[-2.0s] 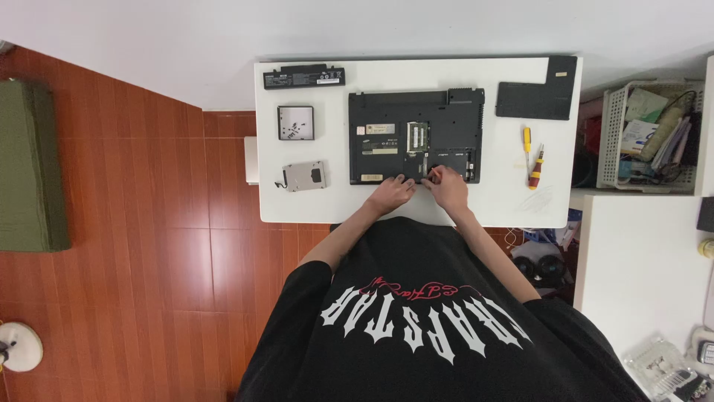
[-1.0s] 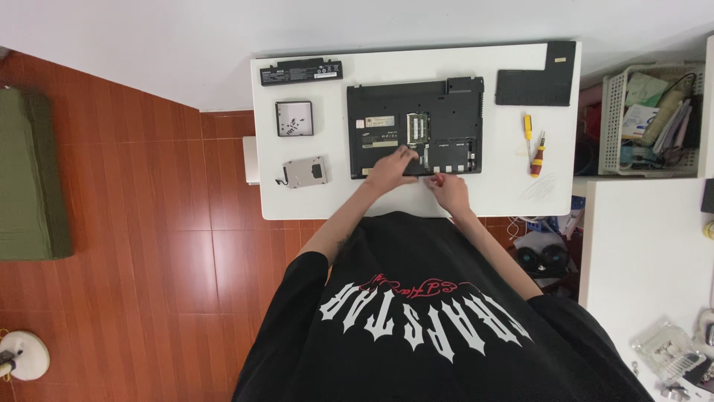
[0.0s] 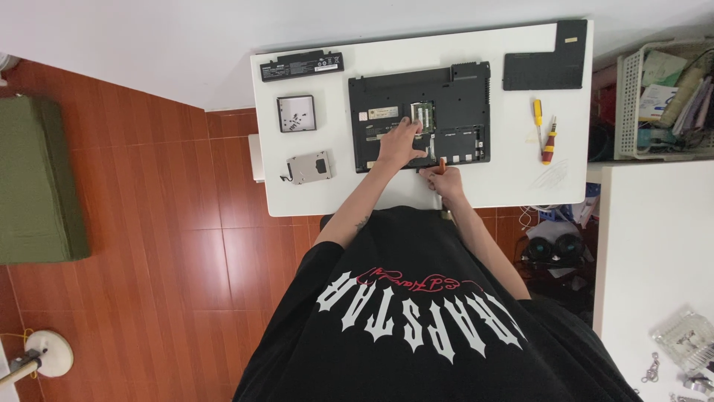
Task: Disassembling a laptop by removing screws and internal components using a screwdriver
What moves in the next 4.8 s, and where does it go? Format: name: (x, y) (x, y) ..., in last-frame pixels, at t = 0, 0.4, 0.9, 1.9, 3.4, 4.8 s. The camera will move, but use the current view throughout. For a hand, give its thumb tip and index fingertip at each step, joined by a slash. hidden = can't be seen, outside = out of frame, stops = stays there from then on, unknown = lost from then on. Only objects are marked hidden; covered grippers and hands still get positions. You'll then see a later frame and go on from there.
left hand: (431, 155)/(416, 131) (426, 154)/(417, 131) (425, 154)/(417, 133) (417, 151)/(417, 133) (421, 173)/(420, 138) (423, 175)/(421, 139)

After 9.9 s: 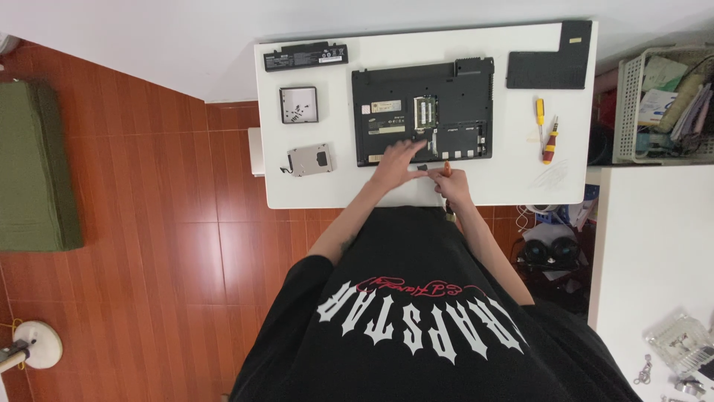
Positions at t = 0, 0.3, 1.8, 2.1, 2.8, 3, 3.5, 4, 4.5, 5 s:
black laptop: (424, 112) (424, 112) (428, 95) (430, 90) (434, 83) (433, 83) (433, 90) (433, 99) (432, 112) (435, 116)
orange-handled brush: (448, 186) (455, 170) hidden hidden hidden hidden hidden (516, 141) stops
small black plastic card: (423, 168) (387, 151) (328, 130) stops
left hand: (427, 175)/(423, 145) (383, 154)/(385, 149) (367, 110)/(347, 108) (364, 94)/(354, 86) (363, 84)/(360, 75) (362, 85)/(360, 77) (362, 97)/(356, 87) (367, 117)/(360, 107) (376, 147)/(365, 128) (383, 157)/(368, 140)
right hand: (430, 173)/(429, 174) (437, 167)/(437, 164) (506, 106)/(499, 112) (516, 95)/(517, 90) (518, 94)/(516, 78) (523, 92)/(520, 81) (505, 98)/(494, 125) (499, 112)/(491, 132) (481, 145)/(480, 157) (488, 141)/(481, 150)

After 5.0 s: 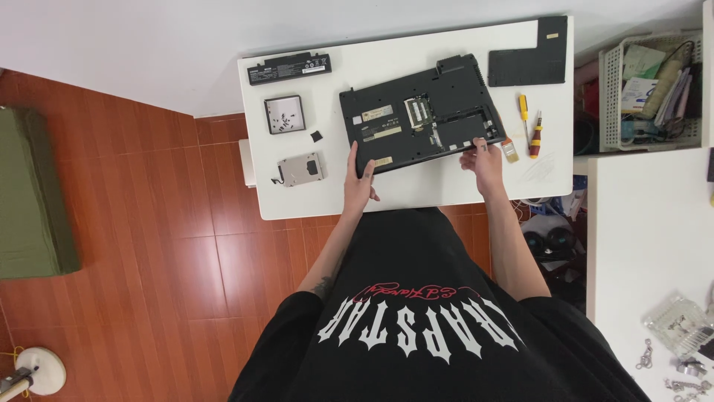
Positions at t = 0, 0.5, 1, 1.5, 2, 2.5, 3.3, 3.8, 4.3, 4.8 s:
black laptop: (421, 116) (447, 109) (441, 138) (422, 143) (418, 137) (415, 141) (422, 169) (438, 177) (434, 175) (420, 169)
left hand: (372, 160)/(356, 144) (414, 196)/(400, 175) (479, 68)/(476, 30) (447, 70)/(443, 66) (448, 67)/(441, 61) (441, 71)/(440, 70) (475, 140)/(460, 133) (474, 176)/(466, 148) (448, 173)/(447, 152) (432, 160)/(425, 142)
right hand: (475, 138)/(470, 147) (500, 118)/(505, 111) (483, 100)/(489, 101) (452, 104)/(456, 102) (454, 95)/(452, 99) (447, 81)/(442, 103) (484, 100)/(466, 145) (528, 133)/(482, 162) (500, 143)/(480, 159) (476, 145)/(476, 127)

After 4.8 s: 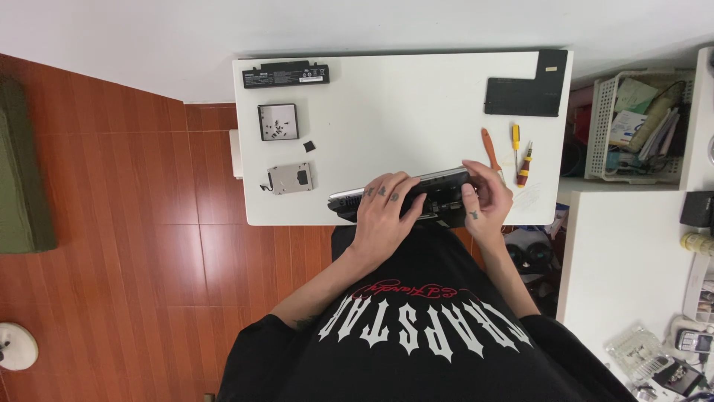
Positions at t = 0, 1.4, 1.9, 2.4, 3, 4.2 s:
black laptop: (411, 201) (402, 207) (400, 200) (403, 191) (415, 160) (416, 158)
left hand: (422, 195)/(417, 178) (440, 210)/(441, 198) (406, 206)/(404, 186) (377, 187)/(375, 170) (397, 89)/(388, 110) (375, 97)/(369, 118)
right hand: (467, 183)/(469, 164) (439, 214)/(434, 206) (439, 211)/(433, 199) (455, 191)/(451, 183) (451, 116)/(446, 119) (471, 133)/(468, 155)

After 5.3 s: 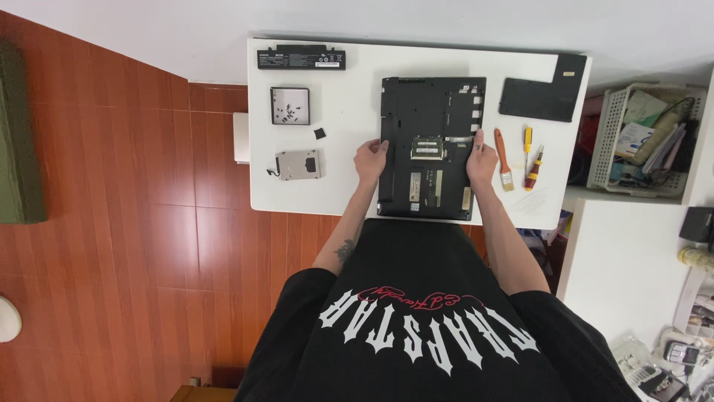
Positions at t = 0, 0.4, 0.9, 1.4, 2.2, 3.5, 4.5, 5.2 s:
black laptop: (431, 148) (432, 145) (430, 150) (430, 150) (417, 152) (408, 151) (420, 138) (409, 140)
left hand: (385, 142)/(378, 142) (386, 116)/(379, 118) (410, 92)/(397, 104) (402, 103)/(395, 110) (387, 106)/(375, 109) (391, 129)/(361, 130) (411, 93)/(376, 94) (436, 126)/(430, 81)
right hand: (481, 131)/(470, 157) (480, 131)/(469, 155) (470, 128)/(462, 154) (467, 130)/(461, 154) (451, 156)/(450, 158) (455, 145)/(448, 157) (466, 129)/(447, 138) (436, 175)/(420, 190)

